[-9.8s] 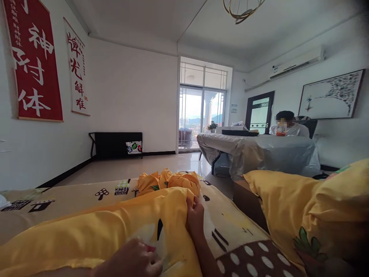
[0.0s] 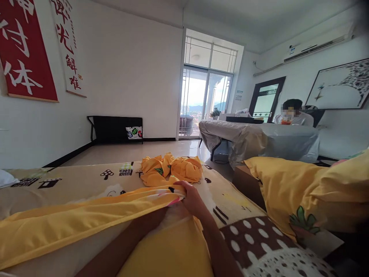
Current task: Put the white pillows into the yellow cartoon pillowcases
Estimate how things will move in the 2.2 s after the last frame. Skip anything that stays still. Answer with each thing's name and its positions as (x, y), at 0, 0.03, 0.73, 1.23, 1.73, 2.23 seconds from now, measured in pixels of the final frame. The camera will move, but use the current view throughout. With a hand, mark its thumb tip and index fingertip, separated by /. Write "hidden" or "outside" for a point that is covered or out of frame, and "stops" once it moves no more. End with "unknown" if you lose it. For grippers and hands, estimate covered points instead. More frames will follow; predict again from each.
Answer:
yellow cartoon pillowcase: (98, 214) (98, 215) (100, 216) (100, 219) (108, 213) (108, 210)
white pillow: (84, 250) (83, 251) (90, 249) (96, 250) (95, 244) (98, 240)
left hand: (169, 202)/(173, 197) (169, 203)/(173, 197) (174, 209)/(177, 210) (173, 217)/(175, 219) (172, 213)/(179, 204) (169, 216)/(177, 214)
right hand: (175, 199)/(173, 187) (176, 199)/(173, 186) (179, 197)/(175, 194) (179, 197)/(174, 196) (177, 197)/(174, 190) (178, 196)/(173, 189)

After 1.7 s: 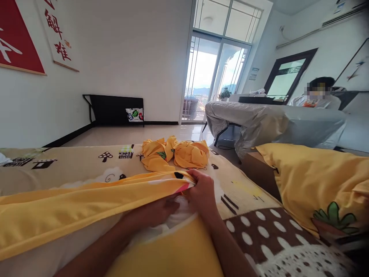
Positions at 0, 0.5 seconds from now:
left hand: (178, 203)/(186, 192) (174, 207)/(184, 205)

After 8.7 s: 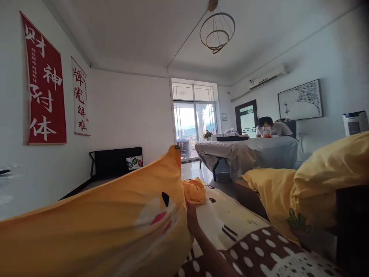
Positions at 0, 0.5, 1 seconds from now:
yellow cartoon pillowcase: (115, 229) (125, 220) (131, 219)
right hand: (184, 202)/(184, 213) (184, 212)/(184, 225) (187, 213)/(185, 228)

